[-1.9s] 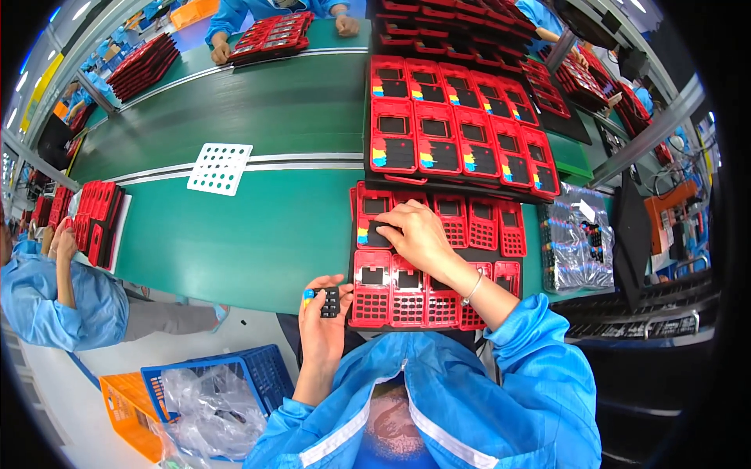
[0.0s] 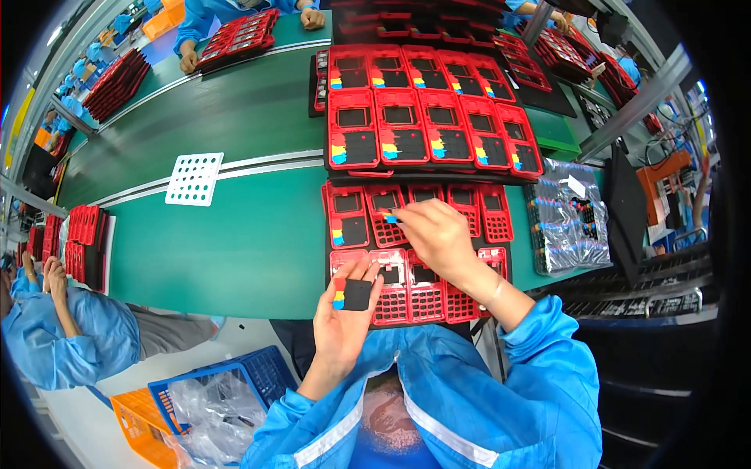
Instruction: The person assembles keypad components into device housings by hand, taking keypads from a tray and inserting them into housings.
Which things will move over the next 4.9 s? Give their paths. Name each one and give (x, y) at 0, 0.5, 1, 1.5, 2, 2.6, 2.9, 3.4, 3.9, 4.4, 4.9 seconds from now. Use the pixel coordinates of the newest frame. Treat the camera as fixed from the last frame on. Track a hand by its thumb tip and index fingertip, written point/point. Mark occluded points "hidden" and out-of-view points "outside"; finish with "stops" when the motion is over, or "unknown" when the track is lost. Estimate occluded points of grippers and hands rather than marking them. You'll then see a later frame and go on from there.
black keypad with colored keys: (353, 294) (351, 298) (373, 284) (434, 227) stops
stack of black keypads: hidden hidden hidden hidden hidden hidden hidden (573, 206) (590, 216) (453, 312) (419, 302)
left hand: (332, 281)/(355, 259) (331, 284)/(353, 264) (352, 270)/(365, 240) (420, 263)/(401, 219) (408, 264)/(395, 217) (434, 249)/(431, 211) (428, 248)/(429, 217) (429, 246)/(431, 220) (430, 247)/(433, 221) (441, 277)/(450, 253) (400, 283)/(413, 268)
right hand: (405, 233)/(399, 218) (404, 251)/(393, 235) (382, 284)/(377, 263) (437, 224)/(435, 211) (421, 226)/(419, 209) (581, 212)/(583, 207) (573, 201)/(582, 195) (565, 195)/(580, 191) (592, 221)/(600, 213) (464, 321)/(454, 280) (472, 277)/(475, 259)

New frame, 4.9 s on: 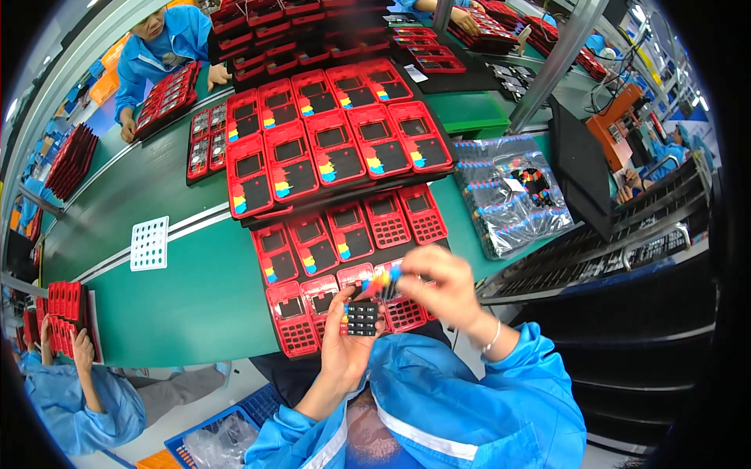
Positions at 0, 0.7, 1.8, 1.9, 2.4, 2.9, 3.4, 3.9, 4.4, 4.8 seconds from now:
stack of black keypads: (360, 319) (372, 320) (372, 318) (373, 322) (380, 332) (378, 332) (376, 332) (339, 342) (313, 384) (298, 379)
black keypad with colored keys: (385, 281) (394, 239) stops
black keypad with colored keys: hidden hidden hidden (382, 312) (433, 226) (429, 229) stops
black keypad with colored keys: hidden hidden hidden hidden hidden hidden hidden (363, 337) (320, 377) (312, 375)
left hand: (335, 304)/(348, 287) (366, 324)/(359, 302) (368, 322)/(362, 297) (369, 322)/(362, 299) (377, 332)/(373, 311) (376, 334)/(373, 312) (364, 331)/(369, 312) (343, 344)/(339, 323) (303, 383)/(300, 364) (305, 383)/(291, 358)
right hand: (397, 286)/(396, 267) (406, 244)/(404, 237) (391, 295)/(378, 275) (390, 318)/(377, 296) (435, 224)/(431, 211) (435, 224)/(426, 212) (437, 233)/(432, 220) (365, 348)/(359, 323) (332, 387)/(315, 377) (326, 385)/(306, 368)

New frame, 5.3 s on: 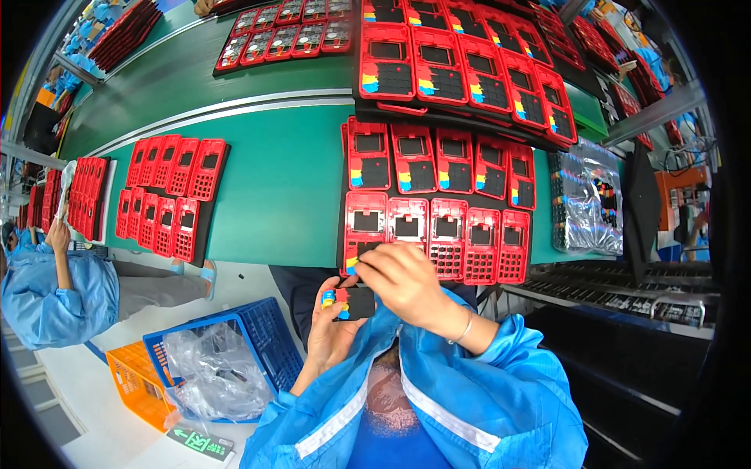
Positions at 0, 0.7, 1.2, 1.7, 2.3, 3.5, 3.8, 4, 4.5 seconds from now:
stack of black keypads: (351, 304) (355, 303) (355, 304) (351, 312) (377, 306) (390, 313) stops
black keypad with colored keys: hidden hidden hidden (396, 277) (405, 261) stops
black keypad with colored keys: hidden hidden hidden hidden hidden hidden hidden (404, 313) (449, 257)
left hand: (340, 306)/(336, 278) (350, 304)/(344, 266) (348, 302)/(343, 271) (355, 312)/(350, 294) (378, 305)/(381, 284) (381, 299)/(393, 287) (389, 309)/(400, 287) (398, 321)/(400, 288) (396, 311)/(398, 290)
right hand: (375, 282)/(366, 268) (368, 266)/(359, 245) (370, 260)/(362, 245) (402, 288)/(401, 269) (415, 266)/(410, 249) (419, 324)/(414, 306) (417, 328)/(413, 307) (414, 331)/(411, 309) (452, 278)/(450, 265)

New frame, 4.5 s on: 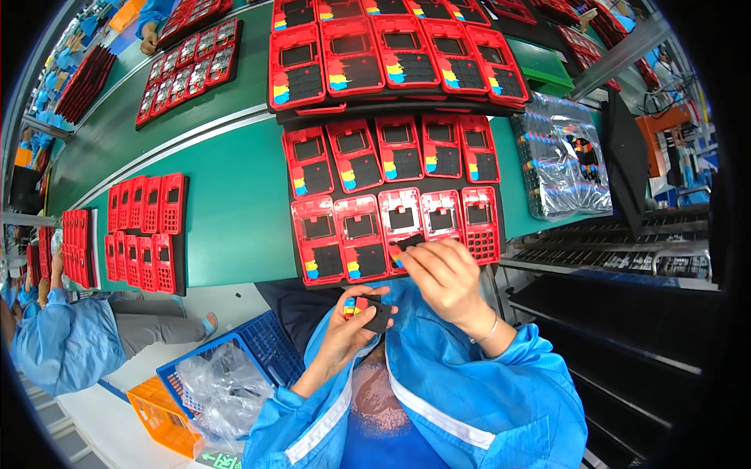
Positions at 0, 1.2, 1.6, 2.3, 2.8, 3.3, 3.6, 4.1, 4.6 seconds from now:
stack of black keypads: (368, 313) (368, 312) (372, 310) (376, 314) (380, 308) (392, 313) (390, 298) hidden hidden
black keypad with colored keys: hidden hidden hidden hidden hidden hidden (440, 295) (476, 250) (479, 248)
left hand: (369, 310)/(369, 288) (369, 309)/(368, 287) (366, 306)/(371, 285) (369, 306)/(380, 299) (355, 291)/(389, 281) (374, 302)/(402, 282) (402, 306)/(411, 285) (432, 284)/(451, 252) (433, 281)/(453, 249)
right hand: (417, 269)/(410, 257) (404, 274)/(399, 261) (403, 286)/(402, 265) (452, 253)/(452, 239) (429, 293)/(427, 274) (404, 318)/(402, 305) (454, 297)/(451, 281) (475, 270)/(477, 250) (469, 270)/(476, 246)

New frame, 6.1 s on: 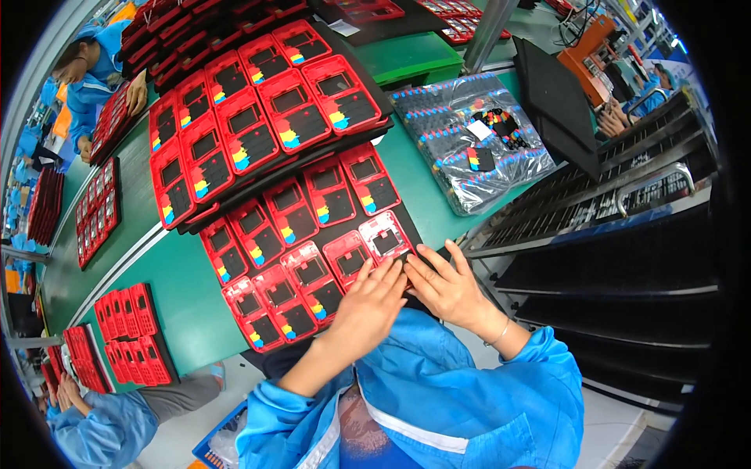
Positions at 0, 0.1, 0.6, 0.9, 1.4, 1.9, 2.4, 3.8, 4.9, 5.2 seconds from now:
left hand: (395, 294)/(397, 267) (372, 260)/(370, 232) (361, 227)/(346, 195) (365, 225)/(347, 196) (358, 225)/(346, 197) (311, 246)/(302, 219) (322, 284)/(309, 249) (344, 312)/(337, 285) (313, 335)/(309, 311) (318, 331)/(311, 307)
right hand: (416, 286)/(410, 270) (417, 274)/(410, 258) (383, 204)/(383, 186) (376, 220)/(371, 195) (369, 214)/(360, 194) (321, 235)/(317, 223) (338, 256)/(322, 236) (412, 282)/(401, 265) (371, 320)/(356, 293) (299, 306)/(281, 265)

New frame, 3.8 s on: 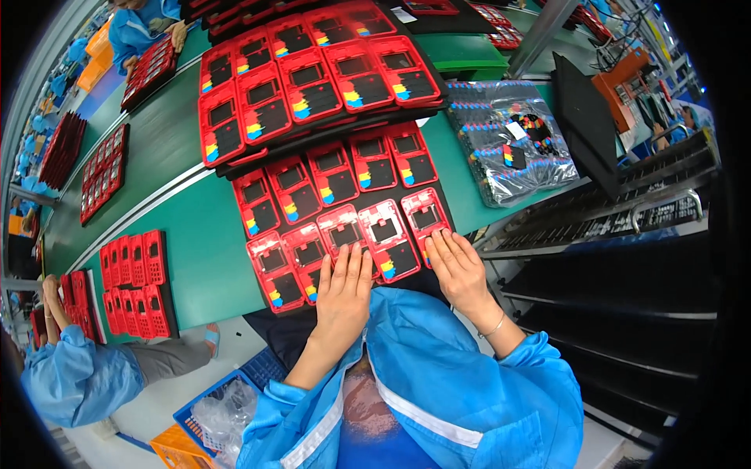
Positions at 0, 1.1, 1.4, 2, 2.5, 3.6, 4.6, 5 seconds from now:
left hand: (365, 283)/(364, 254) (330, 302)/(331, 277) (336, 298)/(334, 272) (313, 307)/(297, 282) (303, 310)/(299, 280) (303, 307)/(301, 282) stops
right hand: (436, 262)/(429, 243) (393, 292)/(384, 262) (327, 268)/(316, 223) (293, 239)/(285, 207) (261, 246)/(260, 221) (303, 281)/(291, 264) (325, 292)/(311, 277) (334, 310)/(324, 280)

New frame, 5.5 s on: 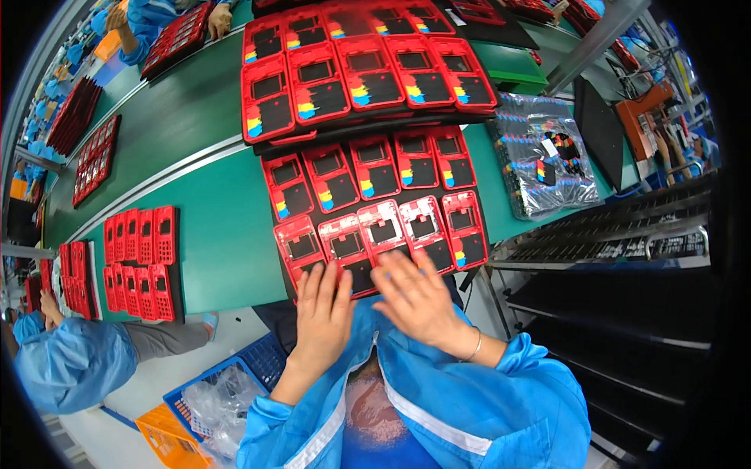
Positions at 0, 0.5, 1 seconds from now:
left hand: (353, 303)/(349, 273) (367, 296)/(365, 269) (339, 300)/(319, 267)
right hand: (378, 306)/(374, 271) (383, 292)/(382, 261) (412, 287)/(421, 252)

